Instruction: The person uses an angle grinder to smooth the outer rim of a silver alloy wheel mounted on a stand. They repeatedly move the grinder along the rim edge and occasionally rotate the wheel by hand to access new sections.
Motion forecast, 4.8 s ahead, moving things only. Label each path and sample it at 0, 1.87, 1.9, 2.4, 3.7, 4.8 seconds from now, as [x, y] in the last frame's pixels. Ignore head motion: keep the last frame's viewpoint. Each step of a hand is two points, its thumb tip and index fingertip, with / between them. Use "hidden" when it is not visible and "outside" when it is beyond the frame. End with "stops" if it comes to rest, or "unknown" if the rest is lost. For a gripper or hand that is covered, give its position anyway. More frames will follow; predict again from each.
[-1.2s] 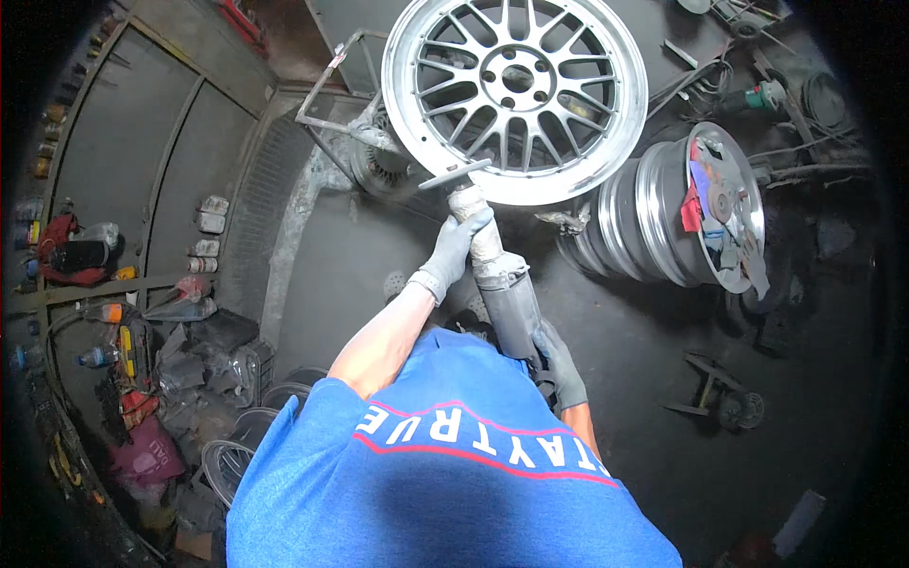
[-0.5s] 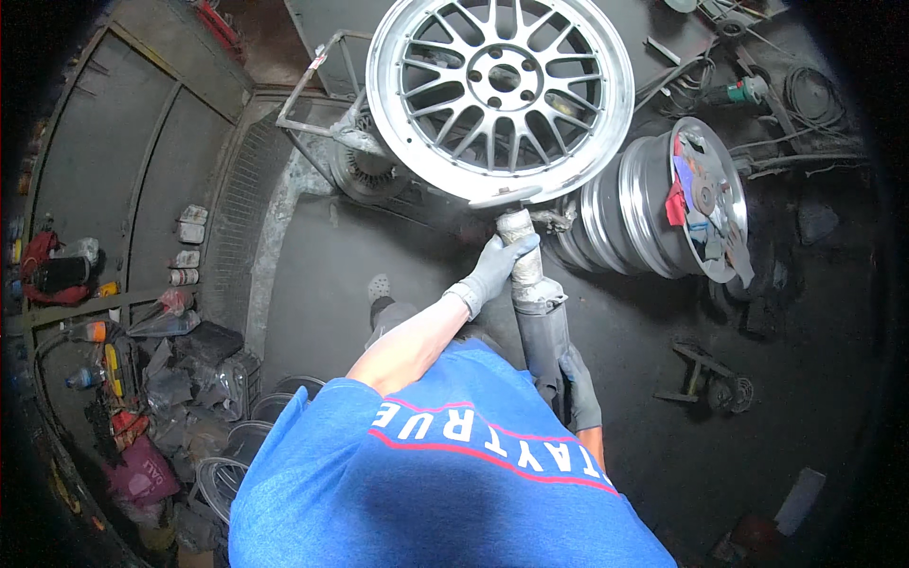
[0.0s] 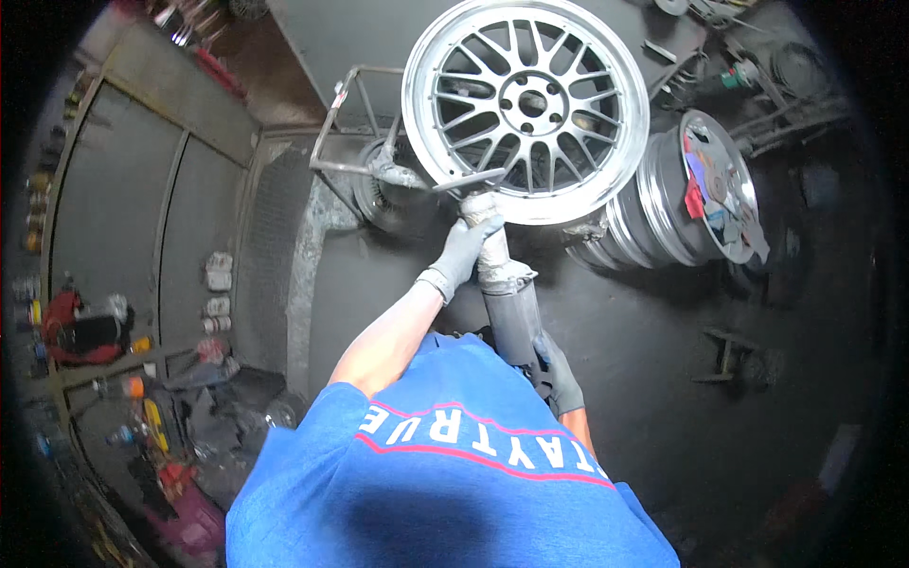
gray handheld grinder: [506, 284] [465, 273] [464, 272] [480, 289] [510, 291] [557, 299]
left hand: [499, 218]/[491, 212] [426, 237]/[421, 227] [427, 236]/[423, 225] [479, 231]/[474, 228] [524, 227]/[518, 230] [556, 235]/[551, 237]
right hand: [537, 340]/[528, 327] [591, 190]/[593, 199] [576, 206]/[579, 216] [503, 338]/[507, 323] [530, 362]/[515, 354] [585, 366]/[577, 356]

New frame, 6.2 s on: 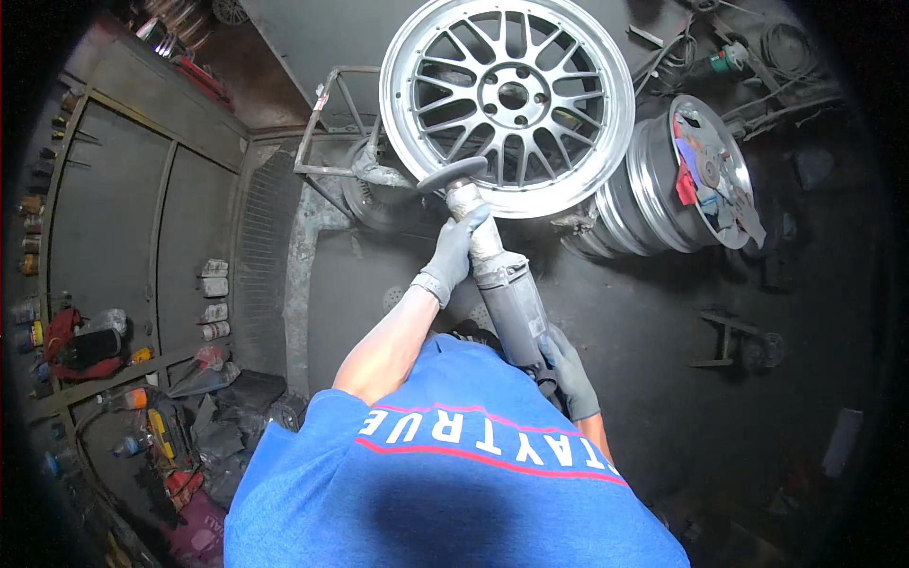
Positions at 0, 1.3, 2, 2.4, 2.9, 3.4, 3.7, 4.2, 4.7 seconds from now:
gray handheld grinder: [500, 275] [512, 294] [525, 311] [487, 284] [552, 300] [521, 293] [526, 295] [599, 287] [522, 295]
left hand: [486, 211]/[483, 209] [494, 232]/[492, 227] [519, 252]/[519, 249] [474, 221]/[470, 218] [549, 238]/[541, 234] [521, 228]/[513, 226] [523, 229]/[514, 225] [584, 228]/[583, 225] [519, 232]/[516, 228]
right hand: [542, 340]/[538, 325] [549, 348]/[545, 331] [550, 371]/[549, 355] [523, 340]/[515, 328] [583, 355]/[569, 347] [558, 349]/[541, 341] [561, 349]/[546, 341] [630, 339]/[623, 328] [548, 355]/[543, 343]

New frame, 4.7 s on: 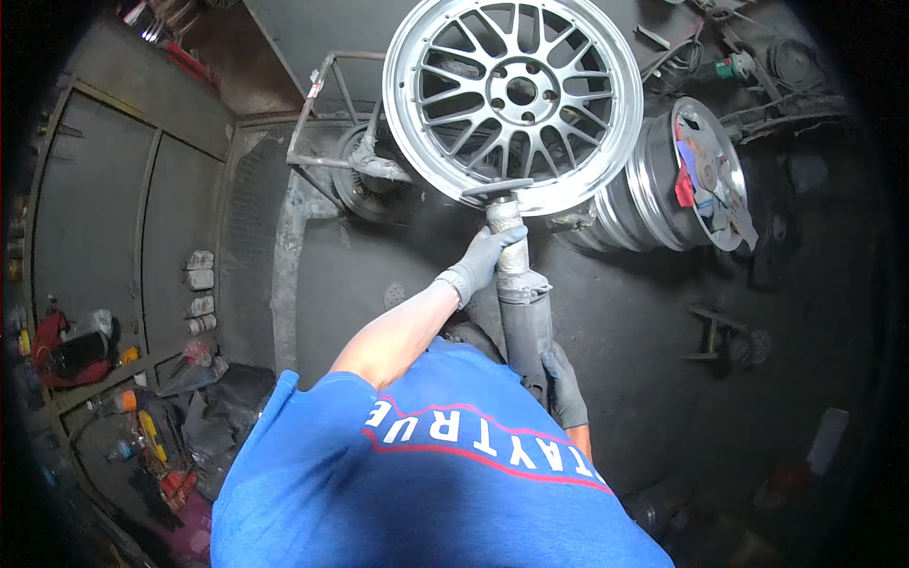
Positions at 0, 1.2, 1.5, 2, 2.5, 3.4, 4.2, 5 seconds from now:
gray handheld grinder: [521, 291] [589, 280] [539, 275] [602, 283] [545, 282] [440, 262] [450, 273] [438, 283]
left hand: [520, 229]/[516, 223] [570, 229]/[567, 222] [514, 221]/[511, 217] [584, 235]/[584, 230] [523, 232]/[524, 227] [388, 224]/[389, 216] [384, 251]/[387, 245] [408, 230]/[409, 225]
right hand: [547, 352]/[541, 338] [625, 324]/[616, 308] [582, 319]/[572, 304] [634, 327]/[627, 310] [583, 329]/[579, 309] [577, 214]/[577, 212] [612, 118]/[618, 126] [473, 332]/[483, 302]

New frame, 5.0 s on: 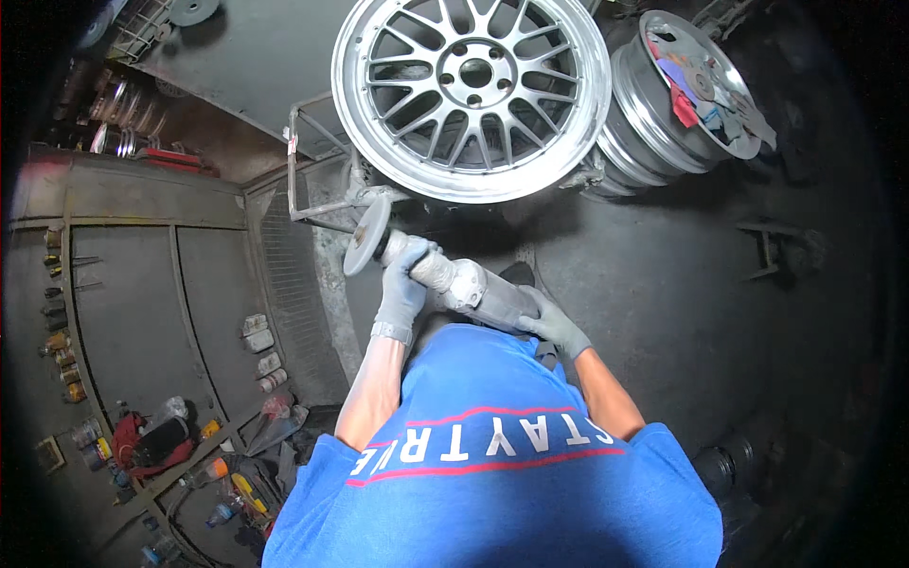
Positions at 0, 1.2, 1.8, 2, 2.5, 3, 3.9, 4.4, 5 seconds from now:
gray handheld grinder: [466, 287] [543, 272] [552, 273] [592, 270] [552, 273] [529, 264] [530, 280] [494, 281] [597, 261]
left hand: [419, 248]/[419, 242] [517, 214]/[510, 207] [521, 217]/[516, 209] [563, 216]/[562, 211] [519, 226]/[524, 219] [493, 208]/[487, 200] [525, 214]/[520, 210] [494, 215]/[488, 209] [573, 204]/[568, 200]
right hand: [515, 324]/[519, 290] [590, 321]/[583, 313] [598, 317]/[593, 305] [629, 316]/[625, 302] [597, 317]/[593, 303] [583, 303]/[573, 297] [566, 339]/[548, 340] [526, 337]/[501, 339] [636, 306]/[626, 301]

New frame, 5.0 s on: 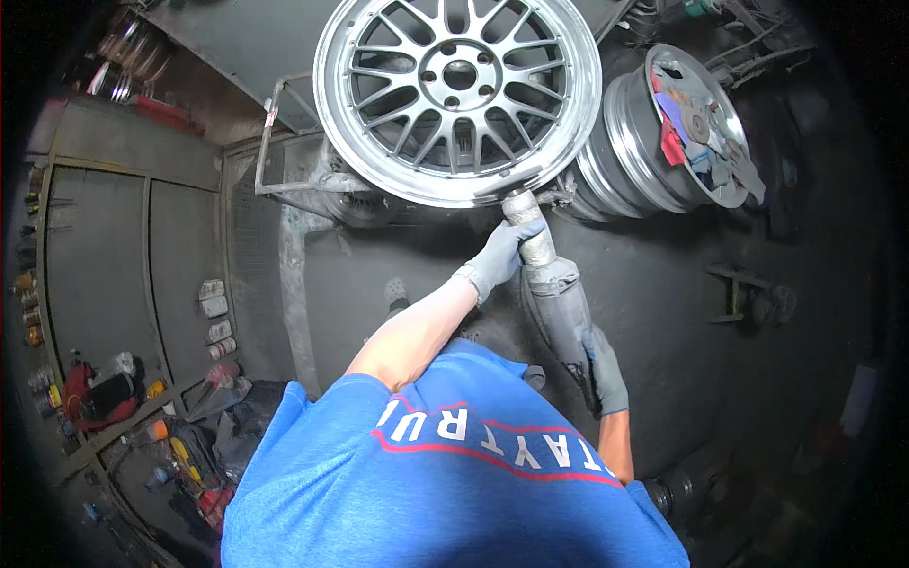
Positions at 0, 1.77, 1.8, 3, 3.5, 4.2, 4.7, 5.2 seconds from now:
gray handheld grinder: [554, 281] [538, 288] [532, 288] [539, 286] [494, 273] [488, 284] [396, 264] [370, 275]
left hand: [539, 220]/[535, 215] [524, 228]/[523, 220] [518, 228]/[517, 220] [517, 228]/[516, 221] [463, 214]/[461, 207] [477, 221]/[475, 213] [375, 193]/[380, 196] [320, 236]/[324, 232]
right hand: [586, 332]/[577, 325] [572, 342]/[568, 333] [565, 342]/[562, 333] [575, 332]/[571, 321] [541, 318]/[536, 307] [525, 342]/[513, 338] [436, 325]/[458, 304] [512, 231]/[522, 223]

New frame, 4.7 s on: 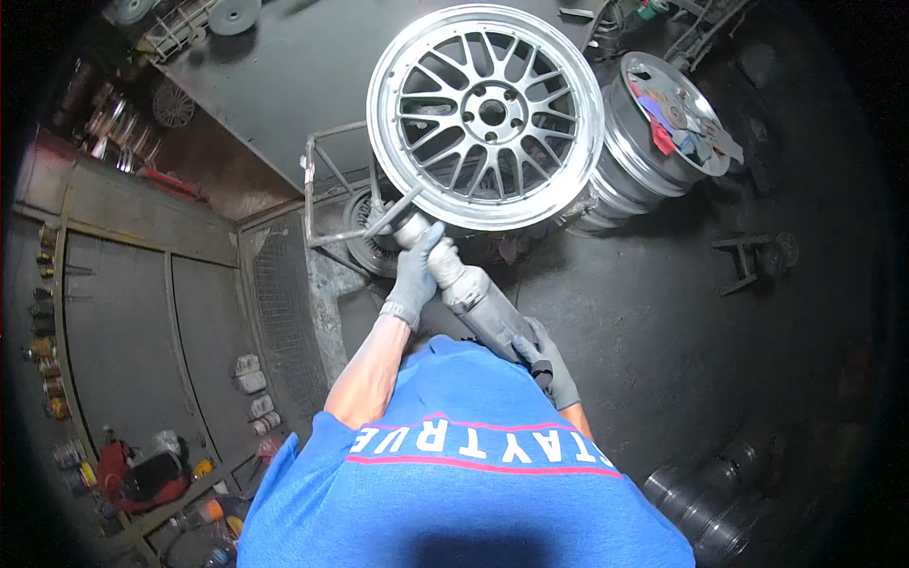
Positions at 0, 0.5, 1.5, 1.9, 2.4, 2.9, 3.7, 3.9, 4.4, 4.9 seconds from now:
gray handheld grinder: [467, 291] [444, 306] [468, 301] [454, 306] [496, 303] [600, 288] [518, 285] [542, 294] [588, 294] [523, 286]
left hand: [438, 229]/[440, 232] [389, 277]/[391, 275] [411, 289]/[407, 286] [404, 283]/[399, 275] [463, 253]/[463, 254] [579, 232]/[574, 232] [490, 229]/[486, 227] [516, 241]/[512, 238] [569, 241]/[564, 238] [490, 235]/[489, 234]
right hand: [516, 339]/[525, 319] [560, 241]/[564, 234] [580, 121]/[590, 125] [542, 249]/[547, 257] [540, 342]/[538, 325] [633, 328]/[625, 323] [561, 325]/[555, 316] [583, 330]/[576, 322] [621, 329]/[614, 322] [566, 319]/[559, 310]

